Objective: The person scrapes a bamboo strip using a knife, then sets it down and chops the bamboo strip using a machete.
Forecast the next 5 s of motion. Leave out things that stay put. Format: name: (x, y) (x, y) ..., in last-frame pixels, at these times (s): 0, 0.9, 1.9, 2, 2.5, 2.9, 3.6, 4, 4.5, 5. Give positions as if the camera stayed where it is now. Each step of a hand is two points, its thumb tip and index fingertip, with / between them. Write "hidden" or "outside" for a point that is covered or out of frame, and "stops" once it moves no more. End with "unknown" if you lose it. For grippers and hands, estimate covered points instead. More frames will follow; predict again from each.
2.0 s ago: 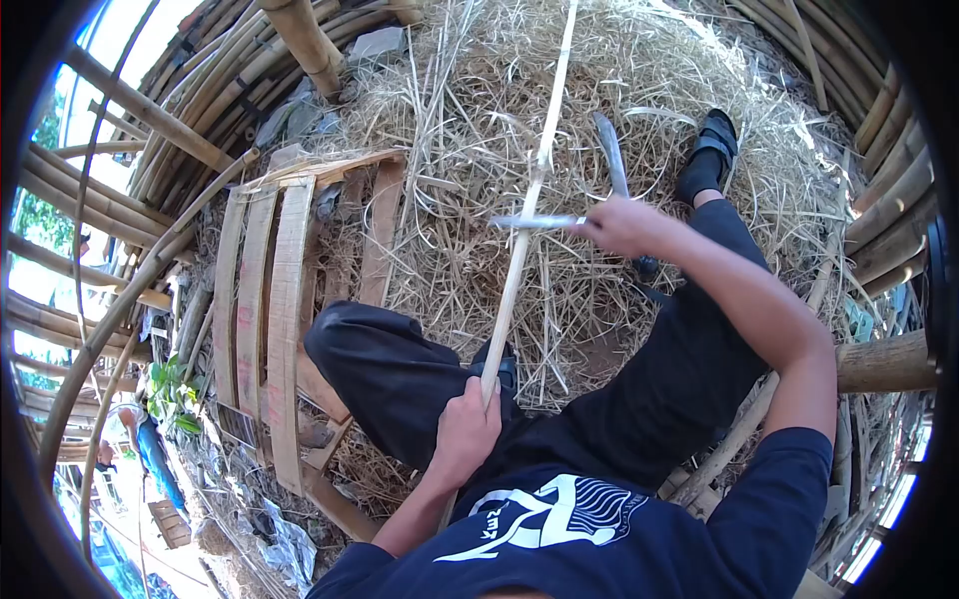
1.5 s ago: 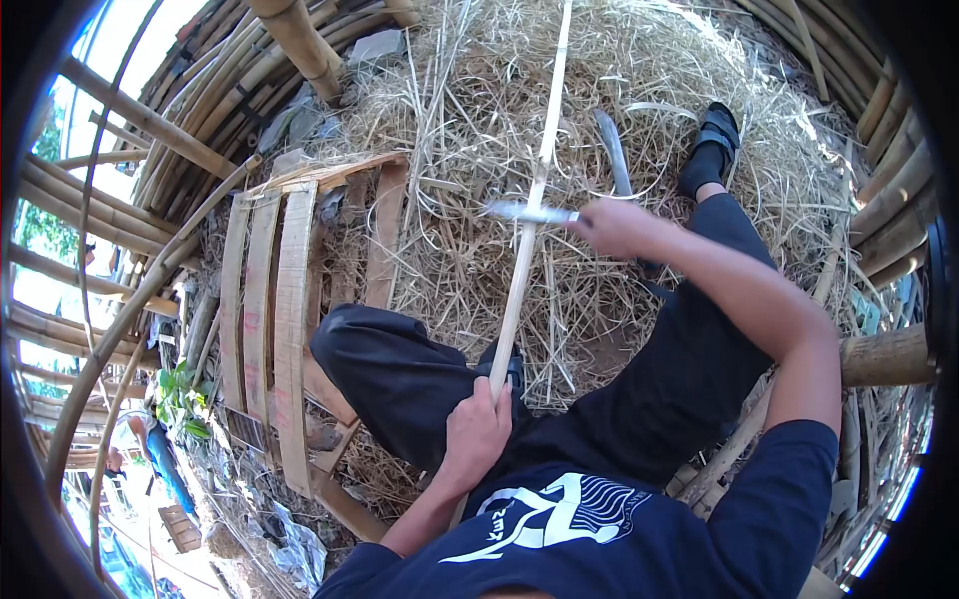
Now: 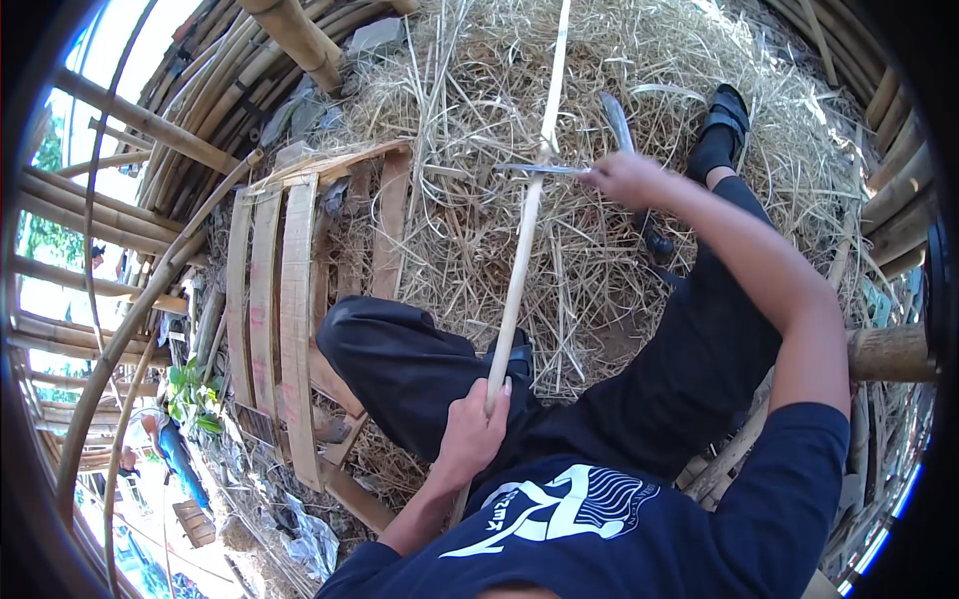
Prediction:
small knife with black handle: (556, 171) (536, 222) (562, 158) (551, 159) (548, 169) (524, 252) (523, 226) (514, 241) (525, 263) (505, 240)
right hand: (577, 189)/(602, 202) (561, 229)/(587, 226) (581, 180)/(604, 186) (578, 175)/(599, 179) (587, 189)/(604, 190) (579, 245)/(597, 237) (575, 231)/(602, 226) (563, 239)/(594, 236) (576, 237)/(589, 225) (555, 255)/(571, 241)

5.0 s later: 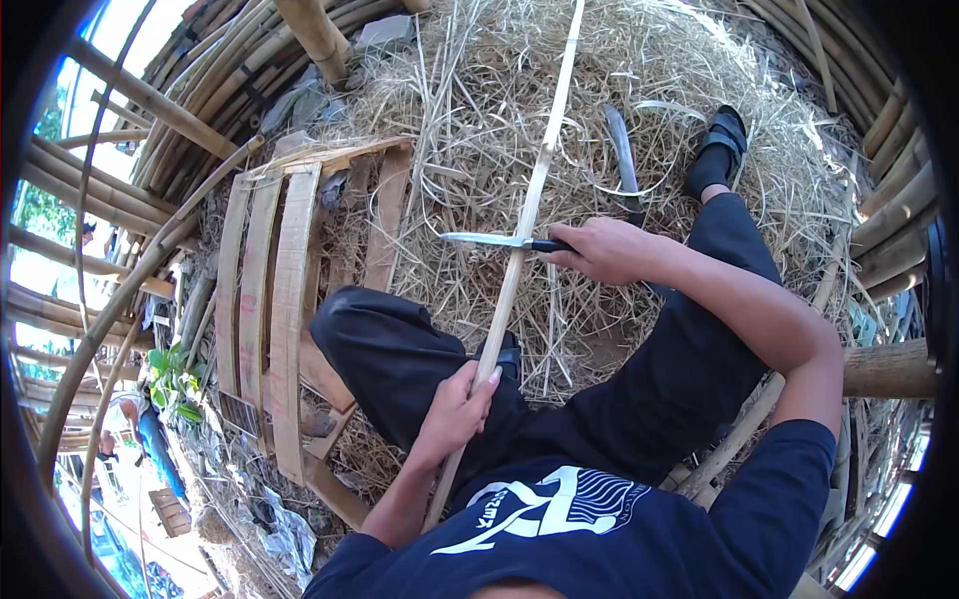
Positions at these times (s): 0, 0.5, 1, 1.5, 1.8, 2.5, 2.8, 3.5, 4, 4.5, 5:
long pale bamboo strip: (517, 258) (521, 243) (523, 252) (525, 260) (514, 267) (505, 286) (508, 285) (505, 267) (499, 270) (514, 259) (493, 284)
small knife with black handle: (506, 241) (528, 232) (518, 158) (518, 217) (543, 241) (526, 270) (527, 264) (531, 239) (540, 182) (524, 267) (543, 195)
left hand: (495, 374)/(493, 389) (516, 325)/(510, 341) (520, 273)/(523, 286) (520, 297)/(533, 294) (524, 296)/(517, 308) (516, 292)/(507, 320) (516, 297)/(509, 318) (507, 287)/(500, 300) (496, 322)/(486, 340) (503, 318)/(493, 326) (486, 336)/(480, 348)
right hand: (555, 258)/(570, 247) (532, 254)/(559, 252) (512, 209)/(532, 223) (556, 241)/(564, 237) (566, 262)/(584, 265) (567, 277)/(581, 273) (563, 269)/(578, 268) (569, 230)/(578, 227) (583, 207)/(591, 211) (566, 263)/(576, 261) (585, 216)/(594, 218)

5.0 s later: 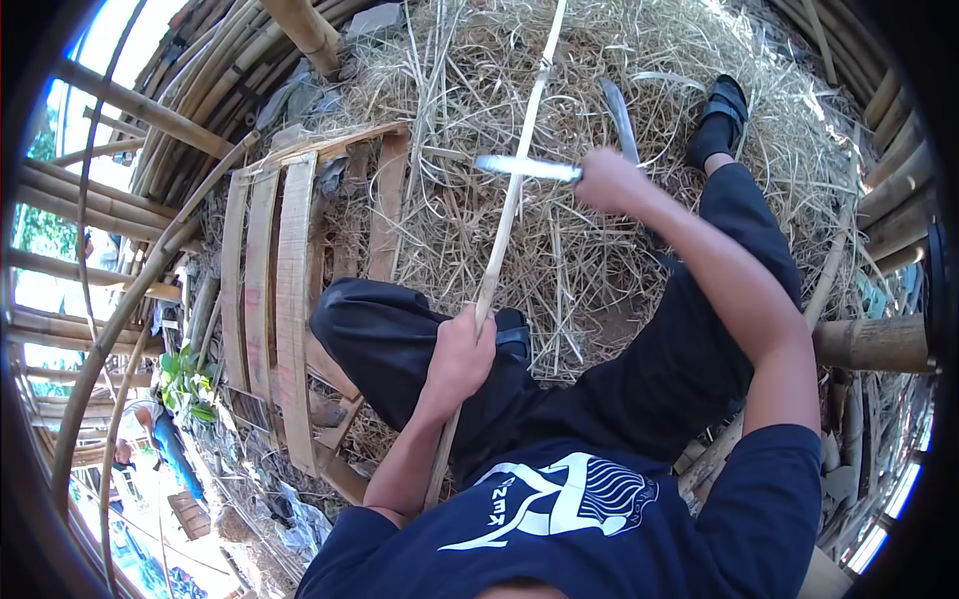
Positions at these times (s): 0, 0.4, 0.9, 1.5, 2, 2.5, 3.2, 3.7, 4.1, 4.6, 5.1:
long pale bamboo strip: (496, 261) (509, 265) (506, 271) (509, 281) (504, 276) (505, 279) (495, 276) (500, 286) (504, 263) (492, 275) (490, 284)
small knife with black handle: (542, 169) (525, 247) (531, 209) (578, 126) (514, 261) (542, 173) (510, 243) (509, 231) (508, 274) (508, 255) (520, 185)
left hand: (491, 314)/(487, 326) (504, 309)/(495, 318) (497, 331)/(491, 340) (499, 358)/(490, 371) (504, 313)/(506, 325) (501, 328)/(492, 333) (498, 312)/(488, 317) (500, 320)/(489, 331) (501, 304)/(491, 311) (496, 301)/(487, 305) (485, 328)/(477, 338)
right hand: (587, 188)/(596, 190) (570, 237)/(579, 236) (578, 219)/(585, 218) (618, 148)/(624, 147) (564, 261)/(573, 257) (585, 193)/(589, 194) (553, 229)/(562, 228) (558, 244)/(564, 240) (554, 278)/(563, 271) (546, 246)/(557, 243) (558, 212)/(565, 214)

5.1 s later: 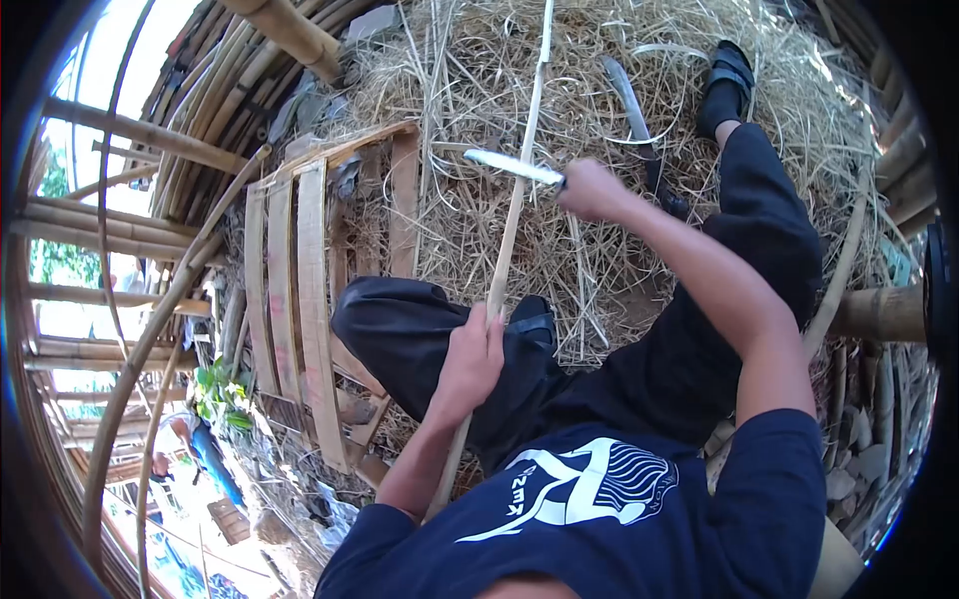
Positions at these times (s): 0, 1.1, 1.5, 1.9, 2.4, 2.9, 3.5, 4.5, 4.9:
long pale bamboo strip: (502, 273) (525, 271) (502, 272) (497, 272) (510, 282) (521, 271) (519, 241) (507, 255) (516, 252)
small knife with black handle: (527, 171) (600, 112) (523, 201) (517, 230) (571, 129) (550, 173) (541, 201) (518, 234) (544, 170)
left hand: (500, 317)/(493, 327) (519, 340)/(511, 345) (501, 318)/(493, 327) (498, 318)/(491, 328) (500, 363)/(496, 368) (514, 344)/(518, 358) (528, 273)/(537, 282) (511, 276)/(503, 289) (522, 292)/(515, 300)
right hand: (568, 195)/(575, 196) (624, 139)/(632, 137) (567, 215)/(574, 211) (555, 224)/(564, 220) (597, 156)/(609, 155) (523, 177)/(555, 202) (511, 207)/(533, 223) (556, 223)/(565, 222) (583, 176)/(590, 176)

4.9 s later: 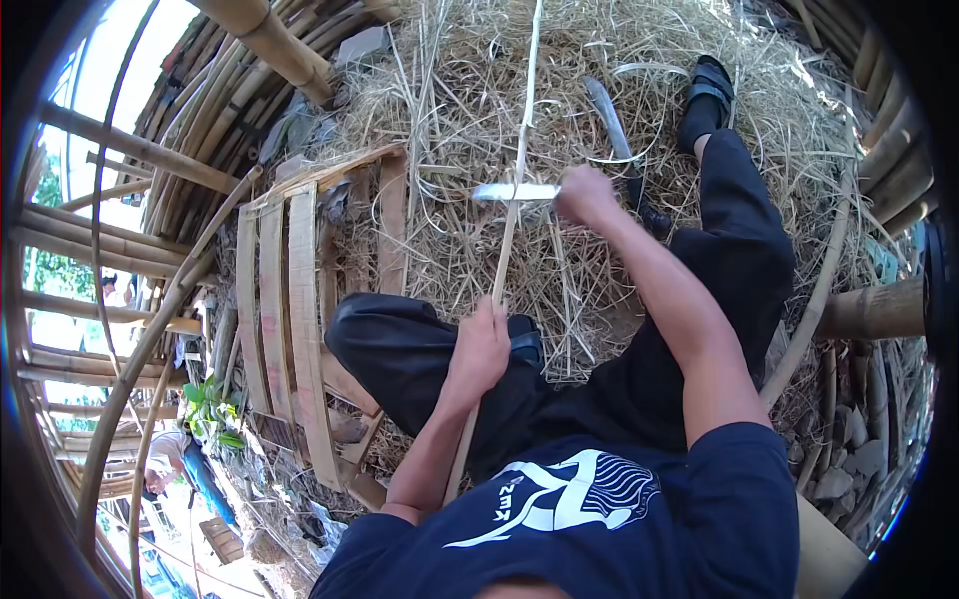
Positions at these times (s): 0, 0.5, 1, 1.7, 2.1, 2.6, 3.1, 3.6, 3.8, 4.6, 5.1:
long pale bamboo strip: (501, 273) (493, 279) (486, 281) (503, 280) (488, 287) (489, 284) (505, 290) (479, 281) (477, 282) (505, 305) (478, 291)
small knife with black handle: (527, 192) (515, 199) (494, 266) (531, 194) (534, 177) (497, 255) (541, 172) (501, 223) (491, 264) (563, 162) (485, 280)
left hand: (507, 311)/(500, 319) (494, 318)/(489, 331) (493, 301)/(500, 319) (510, 316)/(508, 334) (491, 329)/(497, 343) (491, 318)/(484, 322) (505, 351)/(499, 358) (486, 309)/(490, 327) (494, 305)/(489, 327) (507, 361)/(498, 362) (486, 308)/(477, 307)
right hand: (565, 197)/(572, 196) (553, 215)/(560, 213) (538, 275)/(546, 270) (568, 198)/(577, 196) (555, 208)/(563, 207) (534, 261)/(543, 254) (575, 185)/(585, 180) (547, 243)/(558, 241) (538, 282)/(551, 274) (588, 184)/(598, 183) (530, 291)/(539, 285)

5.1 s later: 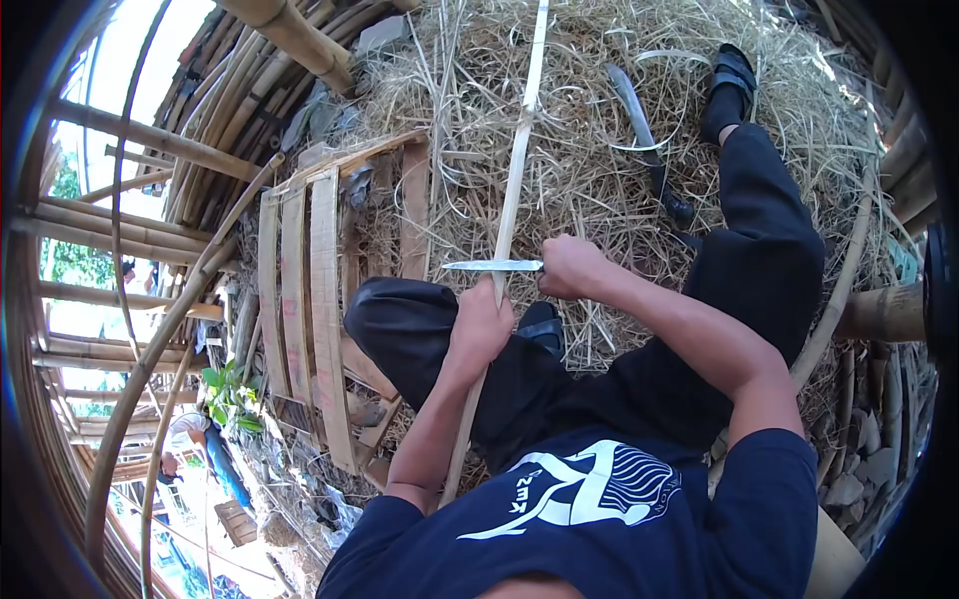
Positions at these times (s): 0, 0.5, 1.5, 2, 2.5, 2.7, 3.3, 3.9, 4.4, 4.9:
long pale bamboo strip: (499, 276) (518, 281) (511, 288) (494, 294) (528, 264) (517, 253) (513, 255) (510, 255) (526, 268) (511, 265)
small knife with black handle: (506, 265) (556, 157) (531, 200) (488, 233) (530, 177) (537, 176) (523, 229) (531, 201) (577, 137) (579, 190)
left hand: (507, 292)/(498, 292) (528, 328)/(516, 329) (508, 357)/(513, 377) (496, 403)/(497, 416) (524, 338)/(532, 354) (512, 311)/(523, 323) (518, 289)/(516, 301) (513, 300)/(512, 312) (513, 387)/(517, 400) (485, 368)/(500, 387)
right hand: (551, 277)/(560, 271) (580, 190)/(589, 191) (505, 213)/(527, 238) (482, 267)/(514, 285) (537, 197)/(561, 214) (550, 206)/(573, 225) (560, 240)/(568, 237) (569, 199)/(573, 195) (611, 143)/(616, 139) (583, 206)/(590, 208)

